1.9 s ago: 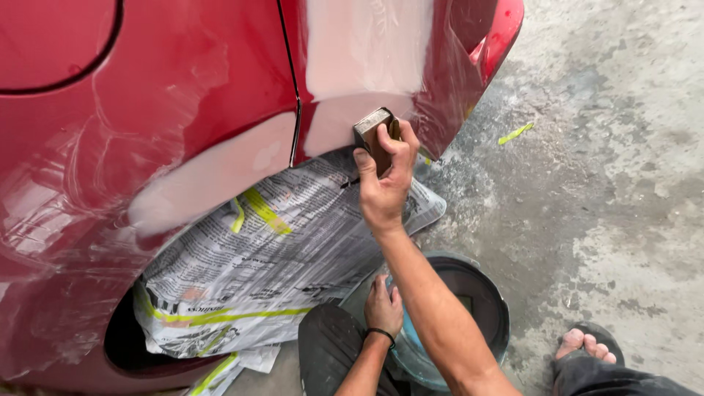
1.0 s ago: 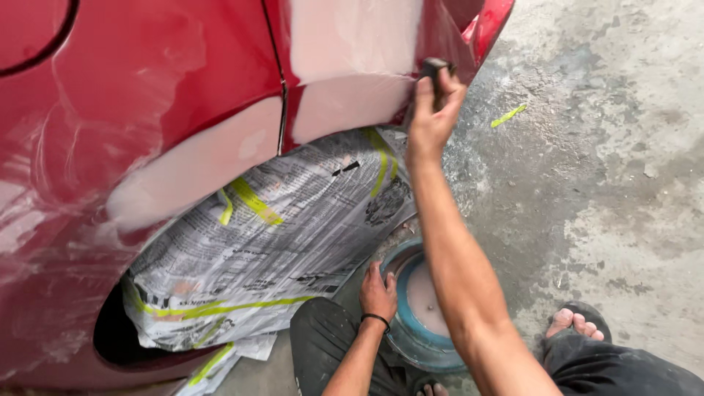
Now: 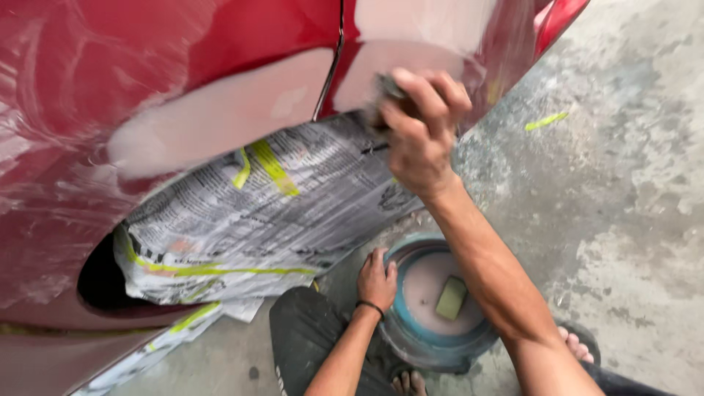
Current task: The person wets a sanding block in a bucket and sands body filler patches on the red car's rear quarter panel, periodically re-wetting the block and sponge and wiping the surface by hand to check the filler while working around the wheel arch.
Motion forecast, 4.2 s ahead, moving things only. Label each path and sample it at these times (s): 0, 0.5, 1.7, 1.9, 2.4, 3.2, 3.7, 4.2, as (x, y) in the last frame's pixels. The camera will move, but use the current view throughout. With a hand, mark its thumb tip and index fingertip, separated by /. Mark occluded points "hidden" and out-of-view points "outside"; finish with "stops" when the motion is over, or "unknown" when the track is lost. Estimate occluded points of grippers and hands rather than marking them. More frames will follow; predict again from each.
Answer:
sanding block wrapped in dark sandpaper: (392, 101) (376, 97) (396, 103) (418, 77) (408, 75) (469, 71) (440, 77) (405, 92)
left hand: (395, 260)/(386, 245) (395, 258)/(386, 243) (410, 256)/(400, 237) (409, 255)/(402, 239) (406, 256)/(399, 241) (395, 259)/(387, 240) stops
right hand: (415, 120)/(413, 108) (366, 100)/(397, 74) (384, 89)/(417, 76) (404, 70)/(435, 59) (392, 65)/(428, 50) (428, 64)/(452, 65) (415, 75)/(445, 65) (396, 76)/(429, 63)

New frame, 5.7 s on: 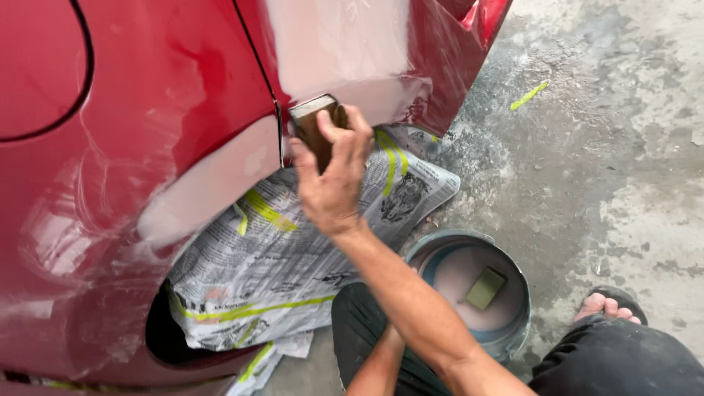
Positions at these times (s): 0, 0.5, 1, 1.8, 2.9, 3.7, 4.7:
sanding block wrapped in dark sandpaper: (317, 130) (317, 143) (324, 113) (329, 71) (415, 80) (475, 110) (520, 113)
left hand: (414, 258)/(405, 243) (411, 256)/(403, 244) (410, 255)/(402, 248) (408, 252)/(402, 251) (455, 264)/(447, 270) (308, 211)/(308, 196) (367, 152)/(397, 101)
right hand: (324, 127)/(353, 103) (298, 142)/(323, 117) (296, 138)/(320, 115) (303, 120)/(337, 95) (406, 88)/(426, 79) (494, 111)/(508, 98) (511, 114)/(531, 102)

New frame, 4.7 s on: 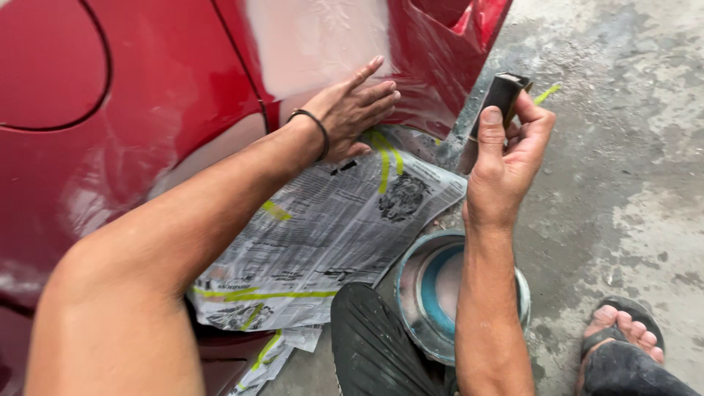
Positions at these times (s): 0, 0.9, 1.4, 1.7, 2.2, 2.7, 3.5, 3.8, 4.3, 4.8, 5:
sanding block wrapped in dark sandpaper: (497, 112) (318, 92) (301, 164) (313, 125) (320, 148) (391, 105) (379, 82) (380, 73) (336, 130) (388, 104) (374, 116)
left hand: (366, 153)/(394, 105) (220, 211)/(217, 152) (222, 210)/(222, 154) (219, 210)/(219, 155) (217, 213)/(217, 163) (214, 211)/(215, 161) (212, 212)/(213, 166) (211, 214)/(213, 166) (212, 213)/(212, 167) (207, 217)/(209, 171) (205, 218)/(208, 172)
right hand: (487, 113)/(509, 101) (292, 126)/(312, 105) (284, 155)/(302, 134) (295, 137)/(319, 117) (326, 137)/(352, 131) (362, 111)/(387, 100) (360, 100)/(377, 74) (360, 100)/(378, 73) (339, 123)/(357, 96) (368, 117)/(389, 93) (369, 119)/(393, 97)

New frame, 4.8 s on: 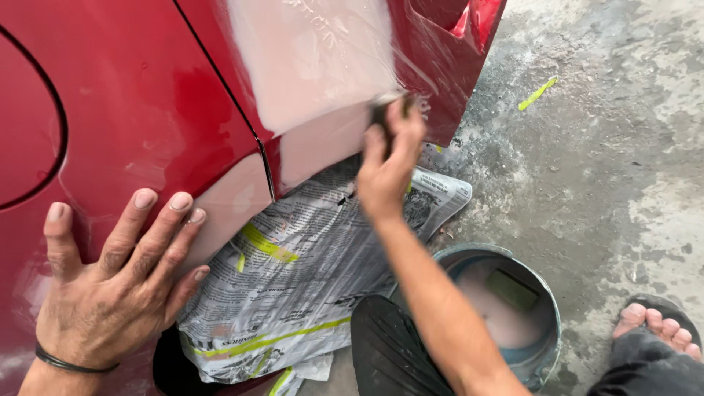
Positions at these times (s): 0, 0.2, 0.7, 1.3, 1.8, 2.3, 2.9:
sanding block wrapped in dark sandpaper: (388, 119) (373, 133) (364, 128) (368, 130) (357, 137) (409, 110) (360, 134)
right hand: (366, 134)/(388, 107) (367, 137)/(392, 111) (353, 139)/(373, 108) (357, 136)/(380, 104) (348, 140)/(369, 106) (380, 118)/(403, 99) (362, 133)/(388, 106)

